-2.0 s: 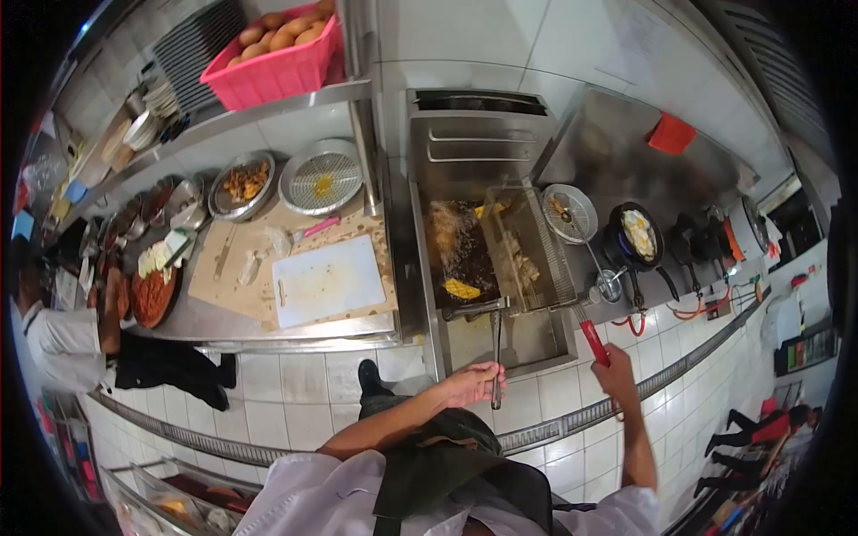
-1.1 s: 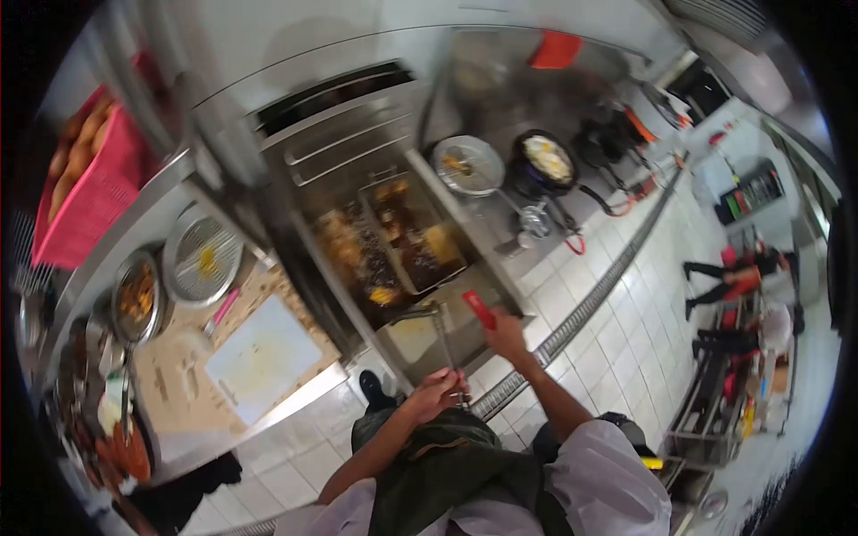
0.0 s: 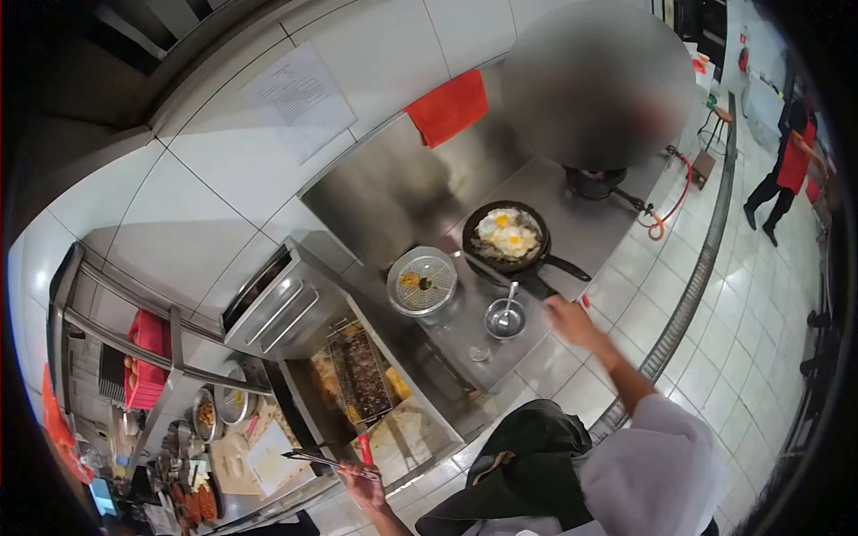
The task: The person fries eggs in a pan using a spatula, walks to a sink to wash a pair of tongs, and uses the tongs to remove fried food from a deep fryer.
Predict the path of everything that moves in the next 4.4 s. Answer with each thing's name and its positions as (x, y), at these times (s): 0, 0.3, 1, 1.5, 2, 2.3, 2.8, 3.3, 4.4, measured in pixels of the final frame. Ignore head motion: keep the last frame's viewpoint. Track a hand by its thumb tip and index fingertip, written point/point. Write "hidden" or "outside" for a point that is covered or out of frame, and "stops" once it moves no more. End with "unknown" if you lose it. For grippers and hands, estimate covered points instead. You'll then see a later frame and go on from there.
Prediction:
narrow metal tongs: (335, 464) (338, 446) (349, 439) (339, 434) (338, 429) (344, 424) (359, 422) stops
metal tongs with wide oval tips: (303, 454) (302, 438) (315, 434) (301, 426) (300, 421) (307, 426) (323, 427) stops
long metal spatula: (499, 275) (579, 226) (566, 236) (562, 232) (561, 213) (546, 189) (556, 184) (561, 186) (543, 222)
fried egg: (499, 224) (499, 224) (499, 224) (499, 224) (499, 224) (499, 224) (499, 224) (499, 224) (481, 233)
left hand: (337, 468)/(341, 463) (340, 448)/(346, 443) (351, 443)/(356, 438) (343, 438)/(348, 434) (340, 432)/(343, 426) (344, 427)/(347, 420) (362, 424)/(363, 417) stops
right hand: (547, 311)/(547, 299) (627, 220)/(628, 220) (604, 217)/(606, 216) (605, 218)/(607, 217) (608, 198)/(611, 197) (580, 167)/(580, 168) (589, 154)/(586, 155) (594, 159)/(594, 159) (580, 216)/(581, 219)

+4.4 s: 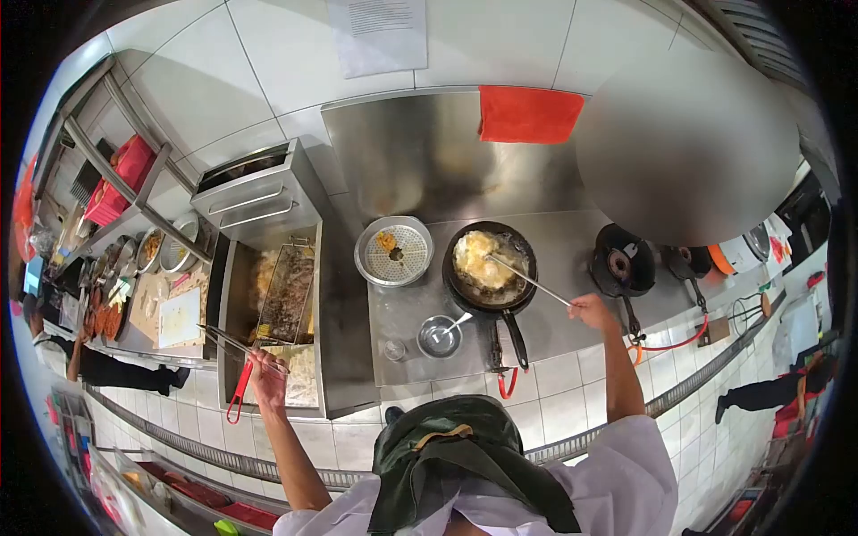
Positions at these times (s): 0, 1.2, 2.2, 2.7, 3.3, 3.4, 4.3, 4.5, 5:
metal tongs with wide oval tips: (216, 336) (214, 328) (212, 324) (208, 329) (211, 329) (211, 327) (218, 321) stops
long metal spatula: (534, 283) (552, 251) (521, 256) (548, 253) (519, 258) stops
right hand: (570, 305)/(569, 308) (610, 254)/(608, 252) (575, 248)/(577, 249) (600, 251)/(600, 248) (577, 251)/(578, 251) (572, 251)/(574, 250) (564, 256)/(567, 255) (565, 257)/(569, 259) (567, 264)/(571, 263)

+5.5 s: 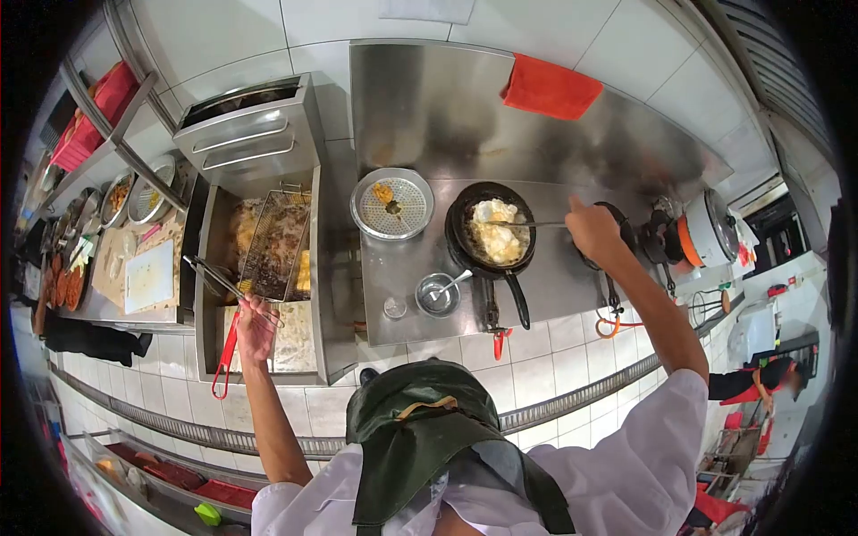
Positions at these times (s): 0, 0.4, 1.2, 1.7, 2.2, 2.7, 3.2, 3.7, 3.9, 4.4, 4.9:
narrow metal tongs: (235, 291) (236, 293) (233, 294) (234, 300) (234, 313) (239, 310) (233, 305) (238, 305) (241, 306) (250, 306) (252, 305)
metal tongs with wide oval tips: (202, 273) (202, 275) (202, 279) (201, 286) (193, 299) (200, 296) (196, 290) (203, 287) (205, 288) stops
long metal spatula: (534, 224) (533, 227) (539, 222) (557, 238) (525, 251) (533, 260) (517, 269) (582, 246) (569, 259) (541, 274) (555, 282)
fried egg: (493, 212) (493, 212) (486, 206) (488, 207) (476, 214) (500, 201) (481, 212) (502, 243) stops
fried egg: (501, 244) (501, 244) (501, 244) (501, 244) (501, 244) (501, 244) (501, 244) (501, 244) (509, 233) (513, 212) (499, 226)
left hand: (240, 299)/(247, 295) (240, 300)/(248, 295) (236, 300)/(245, 296) (240, 306)/(248, 302) (235, 319)/(244, 311) (240, 315)/(249, 309) (235, 310)/(244, 304) (239, 309)/(249, 305) (244, 312)/(253, 307) (251, 309)/(260, 304) (252, 311)/(263, 305)
right hand: (581, 221)/(583, 220) (580, 227)/(583, 228) (585, 231)/(586, 231) (601, 253)/(599, 257) (563, 279)/(558, 281) (552, 301)/(546, 300) (545, 317)/(545, 302) (626, 251)/(627, 251) (617, 274)/(615, 277) (557, 312)/(553, 315) (595, 317)/(594, 310)

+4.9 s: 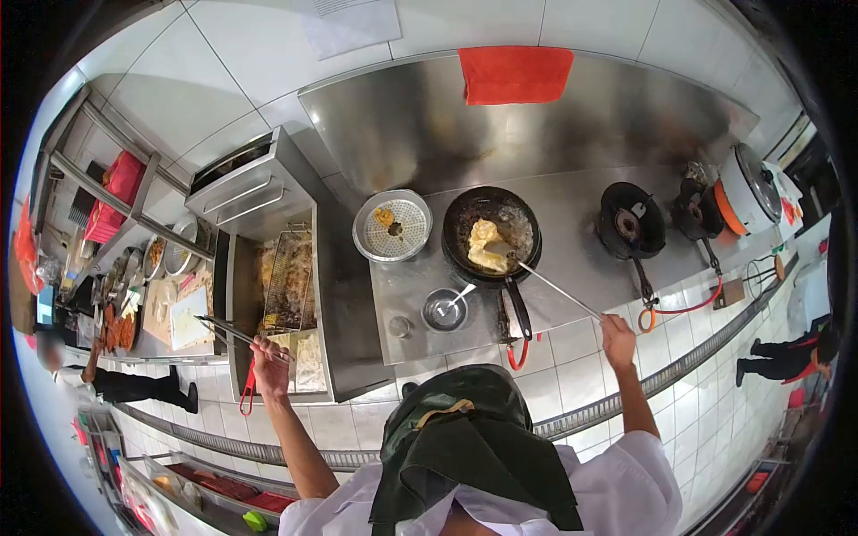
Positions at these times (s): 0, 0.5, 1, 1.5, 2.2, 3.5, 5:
narrow metal tongs: (248, 339) (250, 336) (254, 328) (254, 325) (254, 328) (257, 321) (253, 334)
long metal spatula: (555, 285) (544, 275) (560, 288) (544, 292) (552, 274) (522, 256) (532, 262)
fried egg: (485, 234) (492, 217) stops
right hand: (604, 321)/(603, 312) (589, 311)/(588, 303) (599, 334)/(598, 328) (595, 337)/(589, 340) (594, 317)/(594, 310) (539, 293)/(536, 297) (499, 331)/(493, 332)

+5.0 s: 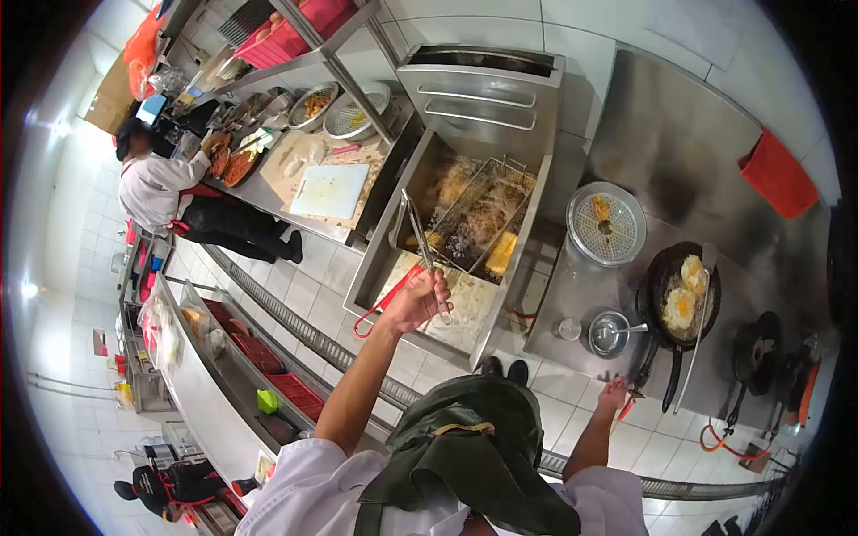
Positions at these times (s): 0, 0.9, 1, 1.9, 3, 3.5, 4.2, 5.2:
narrow metal tongs: (426, 257) (366, 262) (363, 260) (337, 203) (338, 152) stops
metal tongs with wide oval tips: (402, 220) (319, 211) (319, 209) (312, 160) (351, 211) (428, 188) (415, 200) (372, 292)
left hand: (430, 273)/(438, 275) (321, 266)/(325, 275) (318, 264)/(322, 272) (315, 193)/(317, 201) (342, 227)/(348, 239) (326, 207)/(336, 225) (289, 194)/(299, 212) (296, 209)/(304, 226)
right hand: (630, 377)/(625, 376) (410, 324)/(410, 331) (399, 317)/(401, 321) (343, 212)/(351, 207) (333, 223)/(342, 222) (420, 198)/(428, 208) (414, 210)/(418, 222) (358, 314)/(364, 323)

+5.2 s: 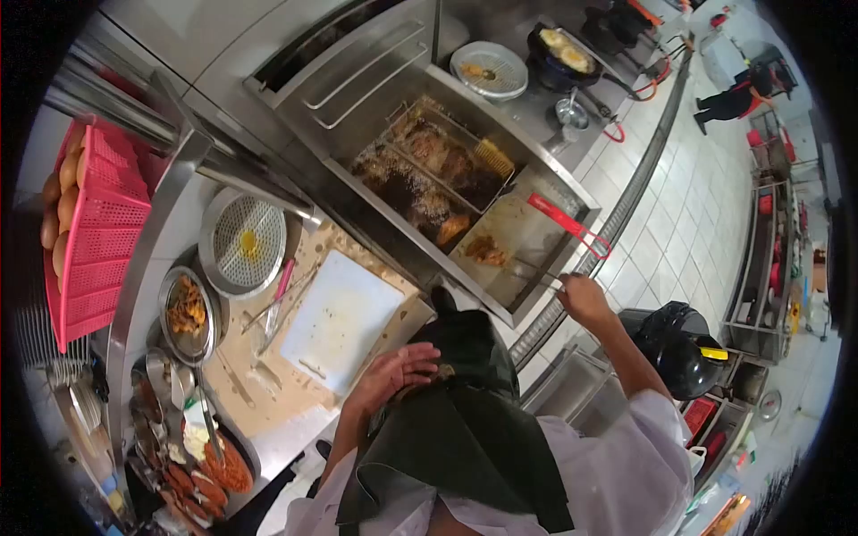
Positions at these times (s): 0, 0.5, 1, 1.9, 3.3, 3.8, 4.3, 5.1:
metal tongs with wide oval tips: (531, 272) (510, 268) (470, 216) (480, 215) (470, 217) (543, 266) (517, 248) (447, 212)
browned fried food piece: hidden hidden hidden (446, 215) (428, 210) (501, 242) (477, 254) (394, 234)
left hand: (404, 347)/(429, 344) (381, 361)/(404, 359) (374, 357)/(394, 354) (350, 403)/(363, 411) (383, 430)/(379, 420) (382, 404)/(392, 407) (387, 420)/(397, 420) (366, 443)/(375, 444)
right hand: (558, 288)/(565, 284) (535, 280)/(539, 276) (484, 216)/(486, 209) (496, 212)/(499, 208) (499, 225)/(504, 229) (574, 270)/(574, 261) (545, 254)/(545, 241) (490, 210)/(487, 207)

